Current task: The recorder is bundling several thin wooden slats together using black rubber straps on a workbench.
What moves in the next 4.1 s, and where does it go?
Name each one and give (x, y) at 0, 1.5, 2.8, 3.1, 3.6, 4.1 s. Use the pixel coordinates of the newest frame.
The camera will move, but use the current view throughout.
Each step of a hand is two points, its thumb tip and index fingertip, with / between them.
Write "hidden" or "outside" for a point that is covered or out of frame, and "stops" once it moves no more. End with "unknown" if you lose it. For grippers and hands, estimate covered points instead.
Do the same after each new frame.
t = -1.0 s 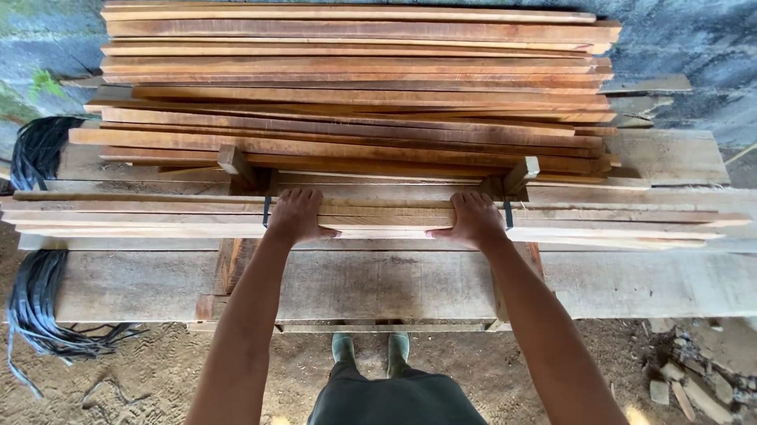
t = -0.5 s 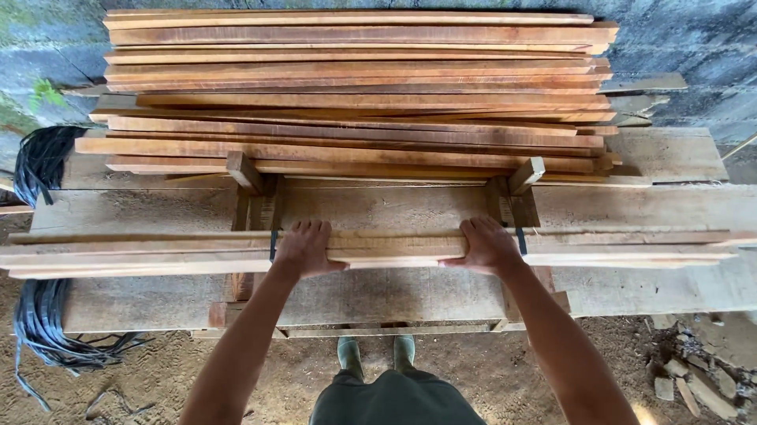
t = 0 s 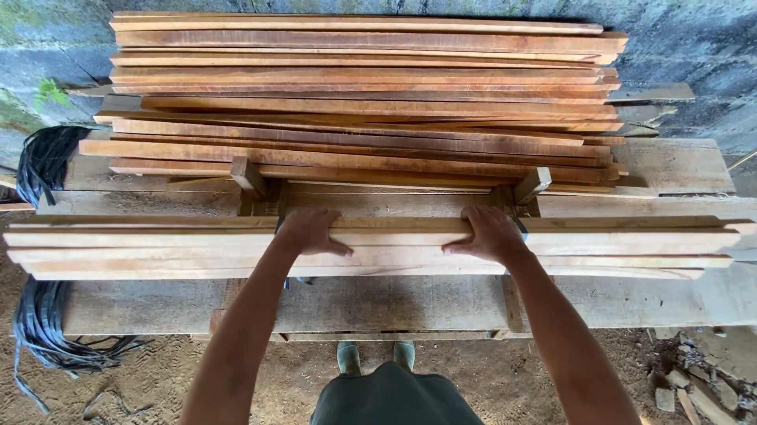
strapped bundle of pale wooden slats: (388, 246) (382, 226) (381, 238) (382, 246) (381, 220) (376, 223)
left hand: (349, 257)/(339, 216) (337, 260)/(333, 213) (310, 260)/(328, 223) (306, 274)/(331, 226) (320, 242)/(316, 201) (377, 242)/(367, 199)
right hand: (447, 250)/(465, 221) (455, 261)/(476, 210) (485, 262)/(474, 221) (497, 270)/(473, 225) (486, 241)/(486, 204) (397, 242)/(402, 199)

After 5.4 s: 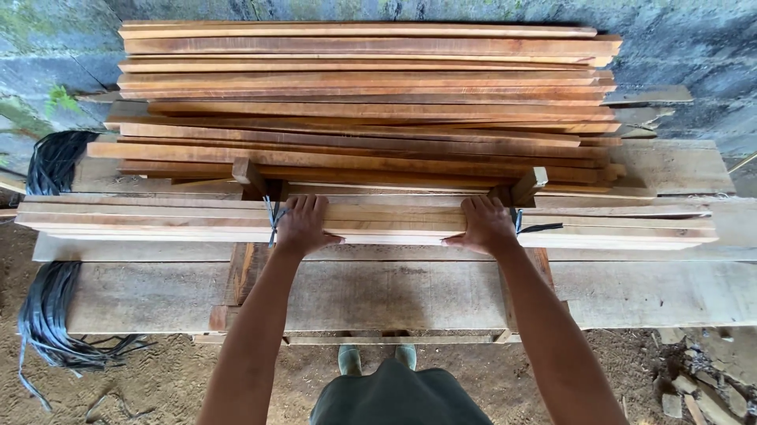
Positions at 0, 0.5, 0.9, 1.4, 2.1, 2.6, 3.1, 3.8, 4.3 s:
strapped bundle of pale wooden slats: (378, 223) (379, 223) (378, 222) (376, 247) (377, 231) (375, 223) (377, 220) (368, 219) (364, 224)
left hand: (338, 243)/(323, 205) (340, 243)/(322, 206) (340, 244)/(323, 207) (337, 265)/(324, 225) (332, 240)/(329, 199) (328, 232)/(321, 204) (330, 239)/(322, 213) (328, 247)/(325, 252) (317, 232)/(312, 249)
right hand: (448, 243)/(466, 211) (448, 243)/(464, 211) (447, 247)/(464, 214) (450, 265)/(468, 235) (447, 238)/(455, 204) (441, 235)/(452, 202) (440, 231)/(454, 201) (418, 182)/(424, 184) (385, 179)/(413, 197)

